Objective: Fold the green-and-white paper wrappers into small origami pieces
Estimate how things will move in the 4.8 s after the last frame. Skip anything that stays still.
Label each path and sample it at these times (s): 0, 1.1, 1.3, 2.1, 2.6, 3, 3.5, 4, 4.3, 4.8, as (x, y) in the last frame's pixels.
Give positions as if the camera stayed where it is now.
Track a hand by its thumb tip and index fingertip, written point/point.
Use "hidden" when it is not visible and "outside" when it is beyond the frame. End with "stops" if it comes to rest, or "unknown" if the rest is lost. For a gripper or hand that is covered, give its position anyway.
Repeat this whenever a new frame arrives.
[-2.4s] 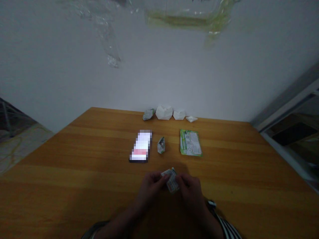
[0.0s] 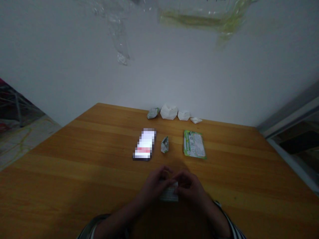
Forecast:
folded green-and-white paper wrapper: (170, 192) (172, 192) (172, 189) (172, 184) (173, 186) (173, 188) (174, 187) (175, 184) (176, 182) (175, 180)
left hand: (174, 180)/(172, 176) (176, 184)/(173, 187) (173, 177)/(171, 183) (172, 177)/(175, 178) (171, 180)/(176, 181) (173, 181)/(175, 183) (174, 180)/(174, 186) (174, 177)/(174, 184) (174, 176)/(173, 182) (170, 173)/(170, 180)
right hand: (174, 192)/(174, 181) (175, 185)/(177, 186) (175, 182)/(176, 182) (178, 178)/(177, 182) (178, 178)/(178, 184) (177, 179)/(177, 184) (179, 177)/(178, 184) (177, 179)/(176, 185) (175, 179)/(175, 185) (172, 185)/(172, 187)

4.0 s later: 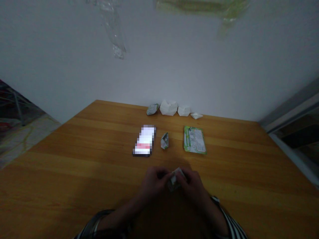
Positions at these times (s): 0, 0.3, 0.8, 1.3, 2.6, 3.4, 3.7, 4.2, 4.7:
folded green-and-white paper wrapper: (175, 179) (176, 178) (175, 175) (176, 169) (177, 169) (178, 168) (179, 168) stops
left hand: (174, 173)/(174, 179) (173, 172)/(173, 178) (170, 169)/(170, 176) (164, 159)/(171, 159) (177, 179)/(180, 162) (174, 174)/(177, 163) (175, 173)/(176, 160) (177, 171)/(179, 180) (174, 170)/(175, 180)
right hand: (177, 174)/(177, 181) (175, 175)/(175, 181) (172, 181)/(172, 182) (183, 176)/(179, 174) (179, 170)/(179, 175) (180, 170)/(179, 176) (182, 169)/(181, 175) (184, 170)/(184, 176) (183, 168)/(189, 160)

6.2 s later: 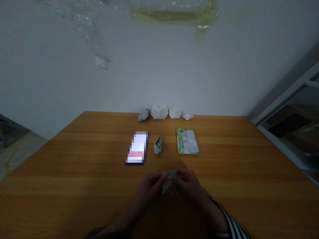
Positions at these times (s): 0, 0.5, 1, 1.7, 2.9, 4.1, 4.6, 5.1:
left hand: (167, 175)/(169, 183) (167, 178)/(172, 181) (168, 177)/(167, 192) (167, 178)/(168, 185) (164, 174)/(165, 170) (165, 179)/(166, 172) (165, 178)/(167, 169) (162, 179)/(167, 178)
right hand: (172, 177)/(170, 176) (174, 177)/(173, 175) (172, 183)/(167, 186) (171, 175)/(172, 183) (174, 175)/(179, 172) (172, 179)/(171, 172) (173, 179)/(171, 173) (176, 175)/(171, 177)

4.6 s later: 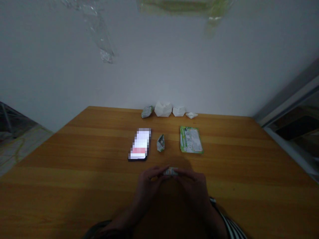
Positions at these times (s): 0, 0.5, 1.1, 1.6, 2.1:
left hand: (168, 176)/(169, 167) (165, 176)/(170, 176) (166, 175)/(165, 184) (166, 170)/(167, 165) (168, 170)/(169, 176)
right hand: (176, 177)/(174, 171) (179, 174)/(173, 175) (175, 178)/(173, 182) (174, 172)/(173, 176) (174, 180)/(175, 186)

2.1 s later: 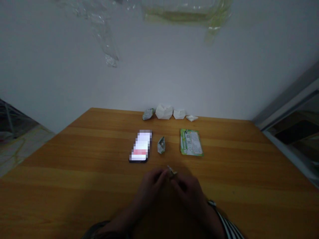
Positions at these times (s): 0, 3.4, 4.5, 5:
left hand: (168, 172)/(170, 178) (168, 180)/(168, 169) (163, 172)/(162, 157) (163, 174)/(167, 173)
right hand: (174, 181)/(176, 188) (181, 182)/(175, 170) (179, 172)/(177, 169) (177, 179)/(174, 173)

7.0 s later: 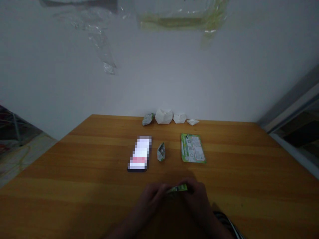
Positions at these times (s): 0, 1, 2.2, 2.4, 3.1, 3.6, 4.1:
folded green-and-white paper wrapper: (177, 189) (175, 189) (173, 196) (173, 197) (171, 189) (170, 192) (168, 197)
left hand: (168, 188)/(173, 192) (172, 189)/(172, 195) (172, 194)/(180, 192) (173, 197)/(179, 196) (166, 188)/(172, 176) (167, 194)/(170, 179) (167, 182)/(168, 189)
right hand: (184, 193)/(177, 189) (173, 193)/(175, 175) (181, 184)/(175, 187) (179, 187)/(174, 187) (181, 190)/(174, 189) (179, 198)/(172, 192) (176, 197)/(167, 193)

